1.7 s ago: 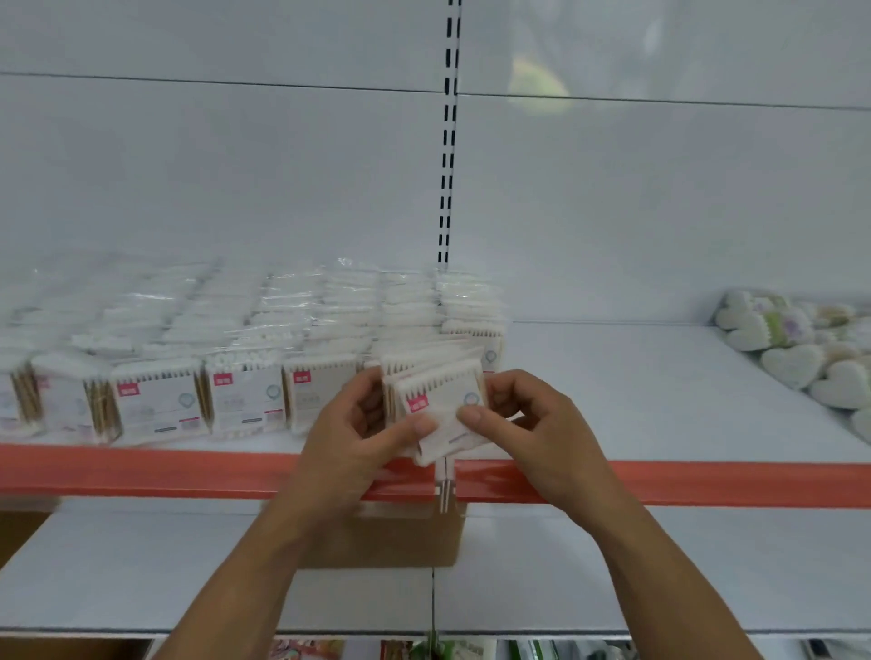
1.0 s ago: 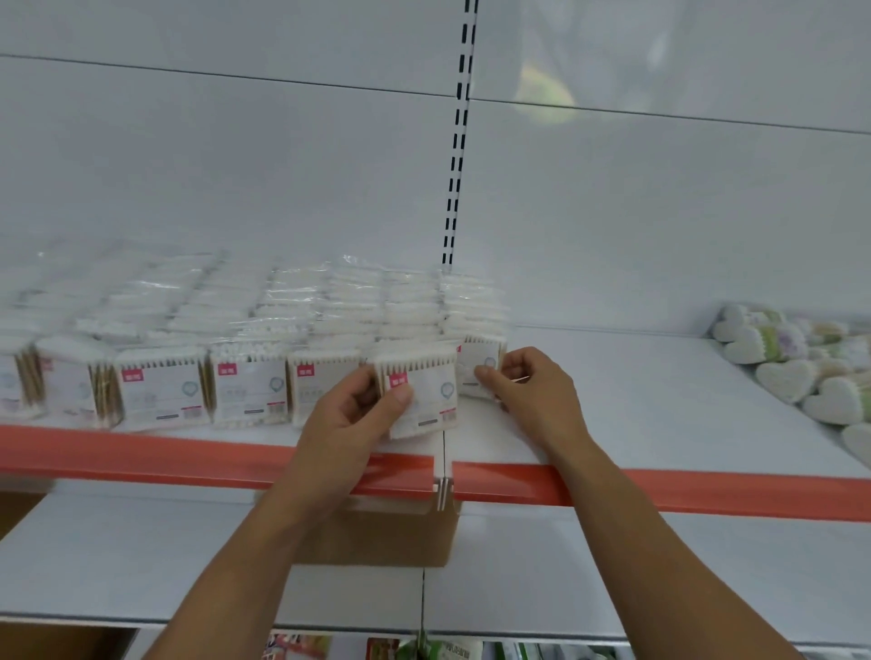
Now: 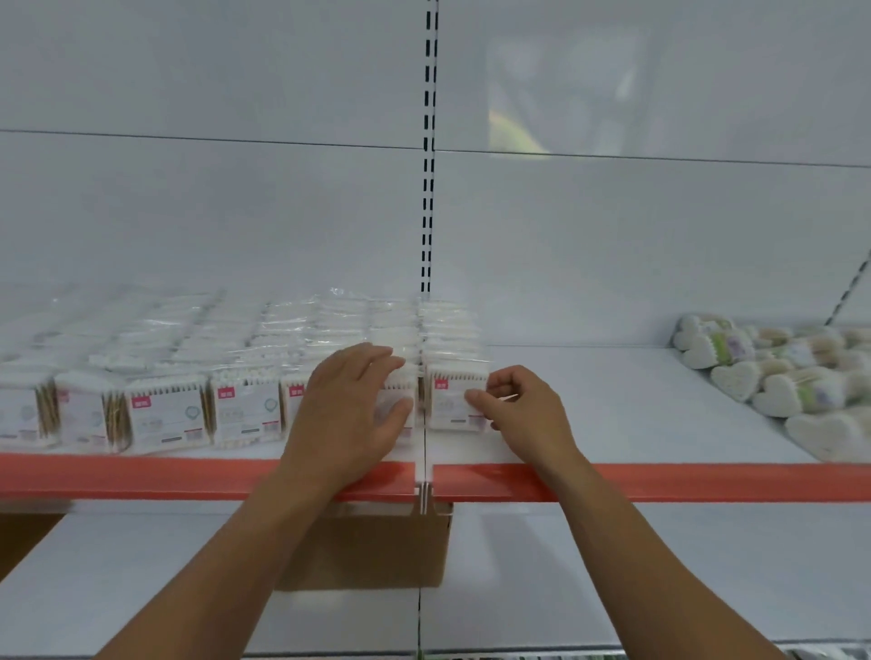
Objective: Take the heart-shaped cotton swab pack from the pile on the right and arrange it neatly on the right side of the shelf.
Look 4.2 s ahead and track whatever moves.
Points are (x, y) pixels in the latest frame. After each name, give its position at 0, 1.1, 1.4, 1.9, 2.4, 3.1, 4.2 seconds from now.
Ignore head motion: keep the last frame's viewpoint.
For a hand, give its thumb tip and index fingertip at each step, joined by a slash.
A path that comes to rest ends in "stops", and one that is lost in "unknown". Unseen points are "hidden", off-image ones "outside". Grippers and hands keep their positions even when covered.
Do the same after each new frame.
heart-shaped cotton swab pack: hidden hidden outside outside outside (842, 388) (802, 405)
heart-shaped cotton swab pack: hidden hidden (857, 388) (857, 388) (850, 372) (840, 351) (745, 345)
heart-shaped cotton swab pack: hidden hidden (743, 346) (743, 346) (743, 346) (743, 346) (763, 365)
left hand: (407, 400)/(402, 362) (736, 426)/(717, 398) outside/(851, 398) (859, 411)/(818, 388) (843, 366)/(806, 342) (810, 381)/(789, 342) (786, 359)/(733, 347)
right hand: (469, 389)/(483, 387) (789, 364)/(784, 355) outside (856, 437)/(831, 396) outside/(865, 397) outside/(852, 316) (760, 376)/(768, 359)

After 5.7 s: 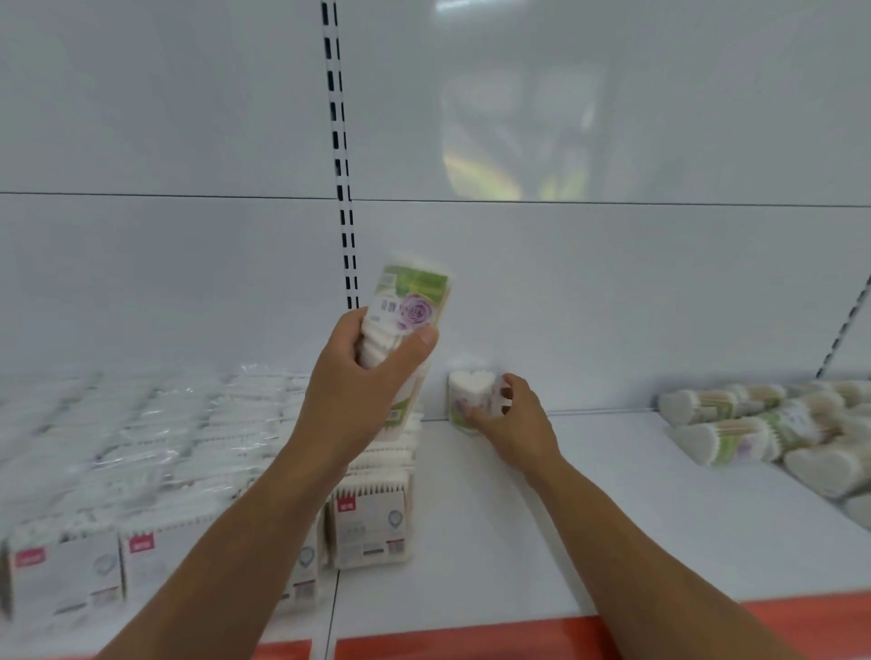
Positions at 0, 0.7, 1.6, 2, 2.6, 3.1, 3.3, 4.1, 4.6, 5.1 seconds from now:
heart-shaped cotton swab pack: (401, 397) (452, 382) (401, 397) (460, 388) (476, 445) stops
heart-shaped cotton swab pack: (406, 310) (509, 320) (476, 419) (476, 415) stops
heart-shaped cotton swab pack: (721, 442) (721, 442) (721, 442) (721, 442) (721, 442) (721, 442) (721, 442) (752, 432) (787, 476) (800, 481)
left hand: (428, 328)/(408, 319) (500, 380)/(454, 314) (428, 341)/(408, 326) (502, 366)/(480, 340) (423, 430)/(398, 394) (424, 424)/(398, 393) (447, 419)/(413, 384) (788, 459)/(703, 378) (797, 484)/(792, 431) (839, 482)/(797, 429)
right hand: (459, 404)/(497, 374) (513, 335)/(519, 321) (467, 441)/(493, 402) (446, 427)/(481, 372) (458, 460)/(495, 417) (489, 474)/(521, 408) (599, 428)/(604, 389) (757, 431)/(738, 427) outside/(860, 471) outside

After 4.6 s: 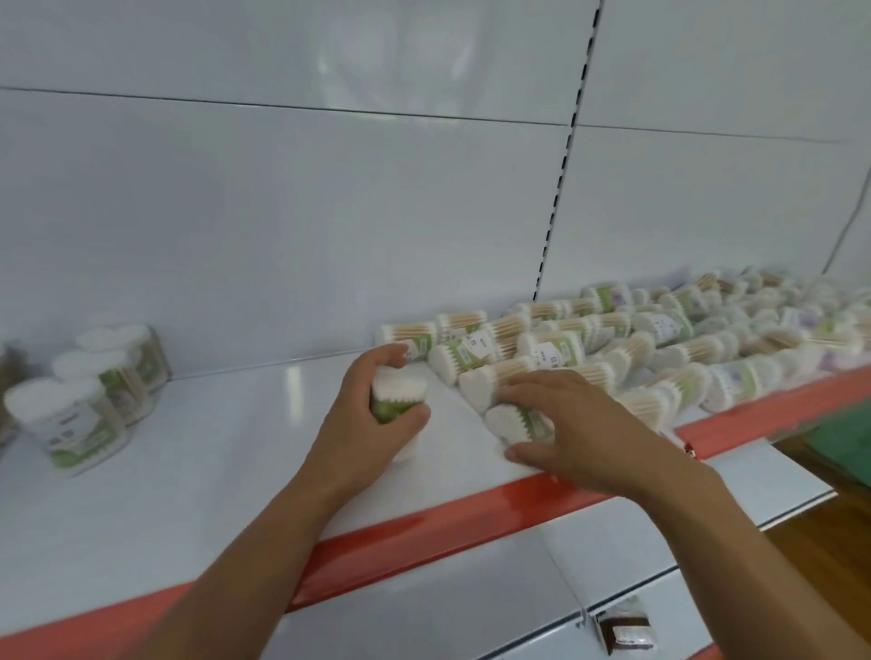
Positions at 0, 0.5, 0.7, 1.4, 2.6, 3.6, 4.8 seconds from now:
heart-shaped cotton swab pack: (399, 401) (396, 405) (397, 399) (385, 406) outside outside outside
heart-shaped cotton swab pack: (519, 423) (510, 357) (455, 357) (417, 353) outside outside outside
heart-shaped cotton swab pack: (493, 382) (491, 383) (490, 383) (487, 383) (48, 479) (16, 463) (23, 446)
left hand: (422, 407)/(411, 355) (437, 400)/(414, 352) (455, 417)/(413, 340) (433, 389)/(412, 338) outside outside outside
right hand: (500, 445)/(486, 385) (534, 350)/(528, 330) (498, 339)/(477, 342) (478, 391)/(485, 347) (28, 470)/(87, 418) outside/(37, 419) outside/(2, 449)

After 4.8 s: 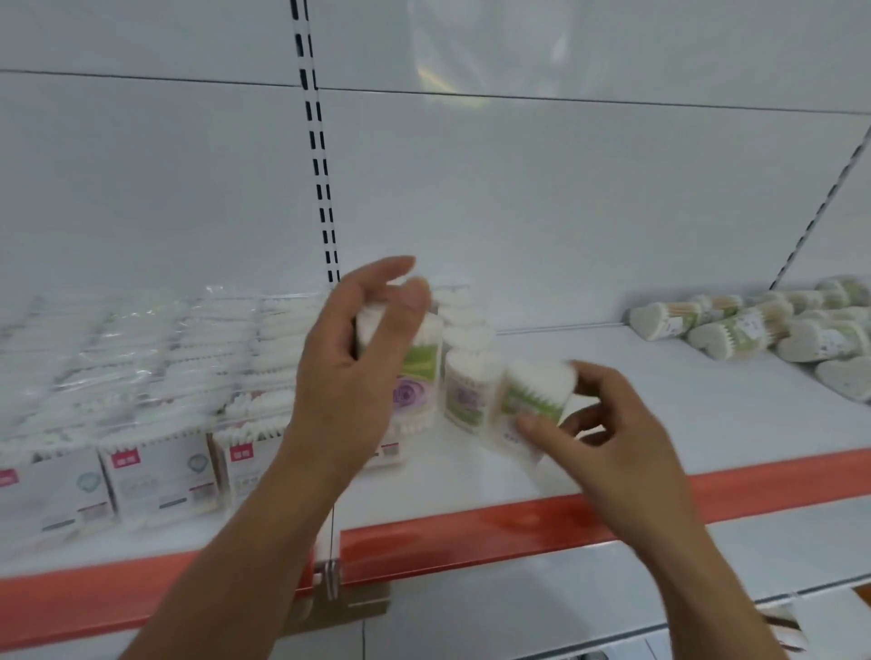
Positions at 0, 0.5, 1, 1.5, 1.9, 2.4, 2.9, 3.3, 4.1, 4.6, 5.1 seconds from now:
heart-shaped cotton swab pack: (406, 367) (405, 385) (500, 363) (564, 314) (500, 310) stops
heart-shaped cotton swab pack: (531, 407) (482, 423) stops
heart-shaped cotton swab pack: (663, 320) (663, 320) (663, 320) (663, 320) (663, 320) (663, 320) (660, 314) (699, 282) (698, 315) (711, 312) (711, 315)
heart-shaped cotton swab pack: (731, 335) (731, 335) (731, 335) (731, 335) (731, 335) (731, 335) (731, 335) (723, 336) (707, 338) (709, 287) (668, 279)
left hand: (414, 289)/(417, 263) (416, 317)/(424, 287) (541, 309)/(523, 272) (523, 273)/(503, 249) (507, 314)/(476, 319) (504, 316)/(465, 321) (658, 327)/(625, 291) (704, 310)/(642, 277) (724, 305)/(708, 296) (767, 334)/(690, 267) (728, 290)/(674, 267)
right hand: (516, 420)/(552, 370) (457, 436)/(501, 383) (482, 419)/(520, 338) (556, 324)/(580, 289) (492, 329)/(506, 318) (524, 319)/(544, 288) (660, 319)/(656, 294) (701, 280)/(702, 280) (722, 338)/(713, 301) (736, 285)/(759, 256) (711, 293)/(710, 270)

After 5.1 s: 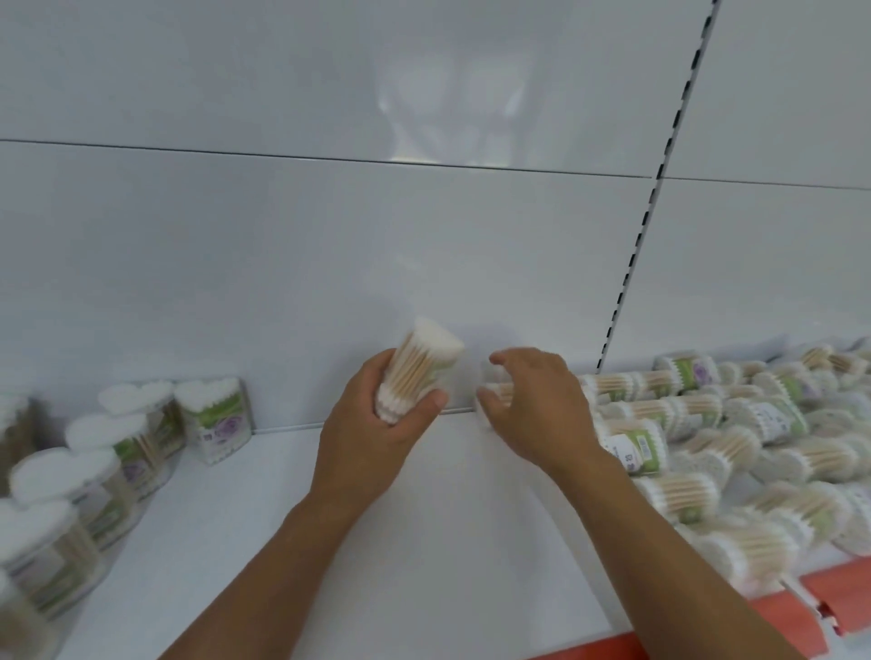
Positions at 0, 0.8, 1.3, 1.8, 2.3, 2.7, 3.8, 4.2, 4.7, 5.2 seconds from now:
heart-shaped cotton swab pack: (405, 435) (345, 460) outside outside outside outside outside outside outside (23, 601)
heart-shaped cotton swab pack: (418, 369) (348, 354) outside outside outside (87, 388) (170, 485) (163, 481) (152, 475) (141, 469)
heart-shaped cotton swab pack: (497, 400) (416, 458) (228, 488) (170, 452) (158, 435) stops
left hand: (441, 395)/(410, 356) (372, 375)/(351, 357) outside/(20, 289) outside outside outside outside outside outside/(50, 365) (69, 490)/(116, 459)
right hand: (481, 384)/(491, 353) (414, 442)/(414, 413) (191, 501)/(233, 441) (130, 455)/(196, 415) outside/(51, 365) outside/(13, 365) (92, 537)/(174, 481) outside outside/(43, 485) (34, 609)/(103, 529)

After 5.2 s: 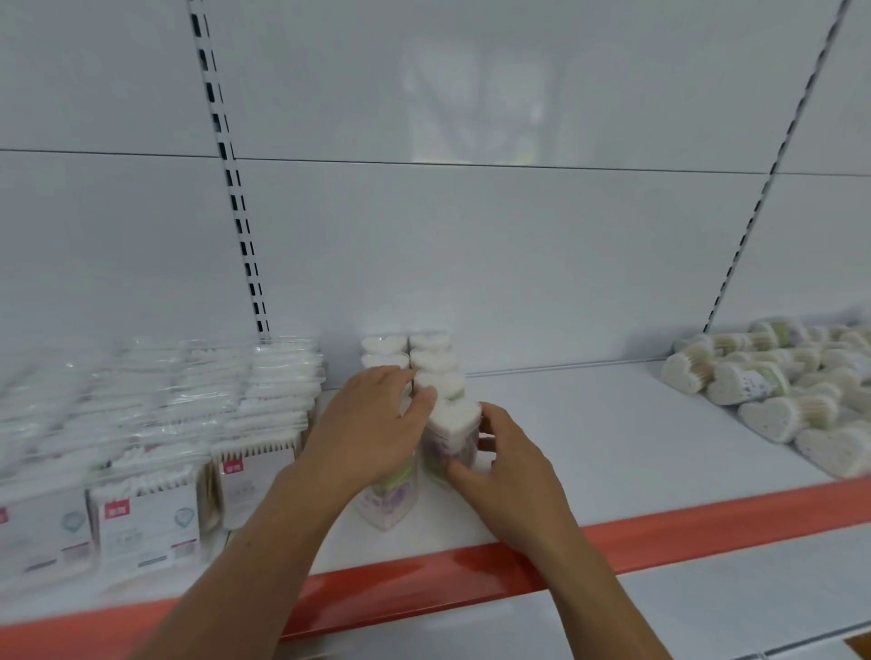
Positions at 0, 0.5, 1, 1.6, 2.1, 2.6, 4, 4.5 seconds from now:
heart-shaped cotton swab pack: (837, 448) (837, 448) outside outside (850, 357) (802, 361) (769, 327) (558, 283)
heart-shaped cotton swab pack: (787, 415) (787, 415) (787, 415) (783, 411) (781, 407) (795, 370) (654, 296) (468, 230)
heart-shaped cotton swab pack: (743, 382) (743, 382) (743, 382) (743, 382) (743, 382) (743, 382) (714, 363) (571, 413)
left hand: (429, 385)/(422, 377) (446, 382)/(420, 392) (674, 410)/(646, 383) (793, 376)/(773, 361) (746, 339)/(756, 325) (740, 339)/(717, 342) (692, 309)/(649, 293) (503, 240)/(466, 237)
right hand: (433, 451)/(454, 409) (440, 453)/(464, 395) (819, 412)/(837, 381) (849, 385)/(830, 379) (807, 381)/(787, 378) (794, 385)/(800, 366) (728, 359)/(692, 357) (555, 443)/(572, 389)

